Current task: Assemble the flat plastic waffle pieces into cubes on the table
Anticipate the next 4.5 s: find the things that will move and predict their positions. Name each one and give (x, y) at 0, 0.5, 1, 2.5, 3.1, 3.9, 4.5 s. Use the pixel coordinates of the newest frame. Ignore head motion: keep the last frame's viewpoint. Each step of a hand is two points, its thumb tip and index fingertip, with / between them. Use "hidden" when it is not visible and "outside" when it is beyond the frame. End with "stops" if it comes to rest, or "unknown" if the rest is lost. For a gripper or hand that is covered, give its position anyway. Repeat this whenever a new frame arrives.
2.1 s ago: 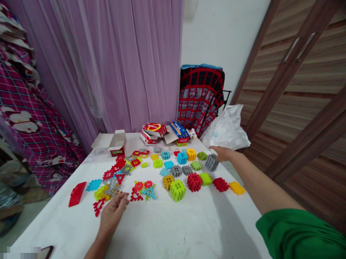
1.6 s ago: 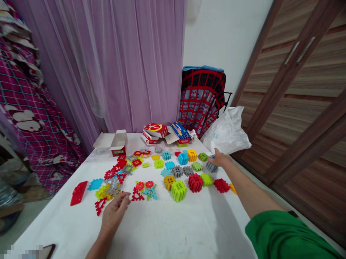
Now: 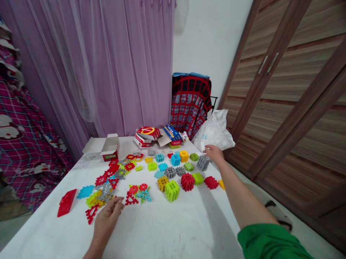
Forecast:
gray square frame piece: hidden hidden (119, 175) (123, 199) (146, 176) (172, 170) (172, 170)
left hand: (122, 201)/(123, 200) (119, 200)/(123, 201) (107, 198)/(117, 200) (119, 198)/(120, 202) (117, 196)/(122, 199) (119, 197)/(123, 199) (120, 197)/(123, 200)
right hand: (204, 150)/(203, 147) (142, 183)/(138, 183) (120, 181)/(120, 173) (127, 205)/(120, 191) (149, 183)/(143, 170) (175, 177)/(169, 167) (175, 178)/(168, 167)

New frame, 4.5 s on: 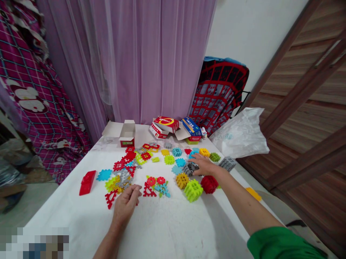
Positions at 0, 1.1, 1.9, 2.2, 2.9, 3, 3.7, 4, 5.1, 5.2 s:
left hand: (139, 187)/(141, 189) (107, 185)/(115, 189) (108, 185)/(117, 185) (110, 186)/(117, 186) (112, 185)/(120, 186) (112, 185)/(120, 186) (114, 185)/(121, 186) stops
right hand: (193, 175)/(186, 162) (125, 183)/(121, 177) (126, 163)/(124, 160) (123, 158)/(127, 157) (135, 163)/(138, 163) (141, 159)/(143, 160) (144, 152)/(149, 146) unknown

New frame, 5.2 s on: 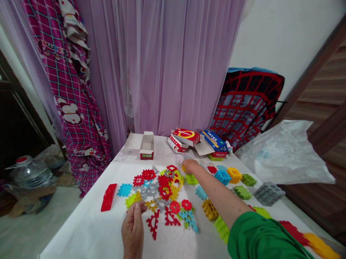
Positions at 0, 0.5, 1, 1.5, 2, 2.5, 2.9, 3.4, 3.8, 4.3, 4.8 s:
yellow square waffle piece: (184, 168) (182, 166) (183, 187) (185, 192) stops
yellow square waffle piece: hidden hidden hidden hidden hidden (177, 193) (177, 193) (177, 190) (176, 187) (192, 213) (192, 213)
left hand: (139, 204)/(143, 204) (138, 204)/(143, 204) (140, 203)/(144, 203) (164, 206)/(165, 200) (173, 193)/(175, 186) (167, 197)/(165, 186) (169, 197)/(165, 186) (172, 185)/(167, 187) (170, 189)/(167, 182) (173, 191)/(171, 191) (179, 212)/(179, 208)
right hand: (187, 173)/(183, 168) (184, 173)/(181, 164) (188, 196)/(182, 183) (192, 218)/(184, 217) (181, 231)/(172, 228) (182, 230)/(173, 229) (181, 230)/(173, 230) stops

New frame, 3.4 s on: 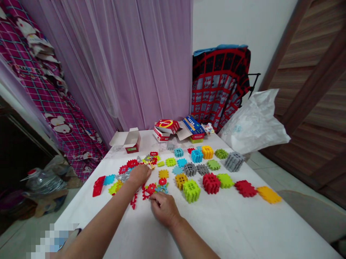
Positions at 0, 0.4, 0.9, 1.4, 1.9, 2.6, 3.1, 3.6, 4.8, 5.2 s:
yellow square waffle piece: (150, 172) (152, 171) (161, 187) (161, 187) (161, 187) (155, 192) (160, 174) (164, 173) stops
left hand: (151, 170)/(149, 173) (151, 174)/(150, 169) (151, 174)/(152, 175) (156, 189)/(157, 186) (154, 185)/(156, 184) (128, 188)/(130, 184) (125, 188)/(127, 183) stops
right hand: (155, 202)/(148, 202) (155, 202)/(148, 201) (155, 202)/(148, 201) (154, 203)/(148, 202) (155, 204)/(148, 203) (158, 198)/(155, 188) (162, 173)/(158, 170) (164, 169)/(160, 169) unknown

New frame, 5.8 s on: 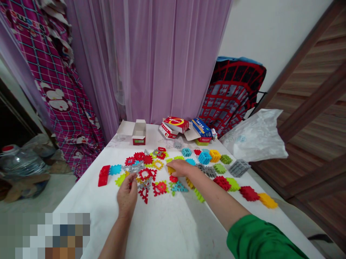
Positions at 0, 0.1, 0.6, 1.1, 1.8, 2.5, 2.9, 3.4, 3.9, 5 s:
red square frame piece: (162, 150) (162, 150) (162, 150) (162, 150) (162, 150) (161, 149) (164, 148) (166, 175) (170, 187) (206, 197)
left hand: (135, 179)/(135, 174) (135, 179)/(135, 174) (135, 179)/(135, 174) (135, 179)/(135, 174) (136, 179)/(137, 174) (137, 180)/(137, 175) (138, 180)/(138, 176) (163, 182)/(159, 180) (176, 178)/(170, 182) (205, 193)/(195, 193)

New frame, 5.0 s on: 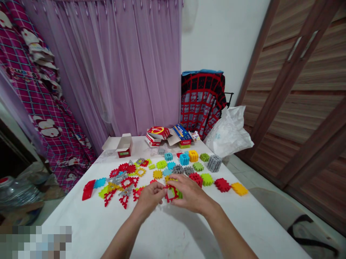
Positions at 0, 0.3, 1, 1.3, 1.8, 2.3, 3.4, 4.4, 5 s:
red square frame piece: (171, 193) (179, 194) (195, 176) stops
left hand: (169, 189)/(164, 191) (170, 190)/(168, 193) (134, 200)/(136, 192) (133, 200)/(136, 192) (133, 199)/(135, 191) (124, 198)/(126, 191) (134, 175)/(130, 170) (136, 166)/(138, 164) (143, 160)/(145, 161)
right hand: (173, 202)/(165, 185) (183, 200)/(175, 185) (199, 183)/(193, 172) (199, 184)/(192, 172) (201, 176)/(192, 165) (149, 188)/(143, 187) (146, 190)/(139, 188) (147, 188)/(142, 183) (147, 187)/(141, 183)

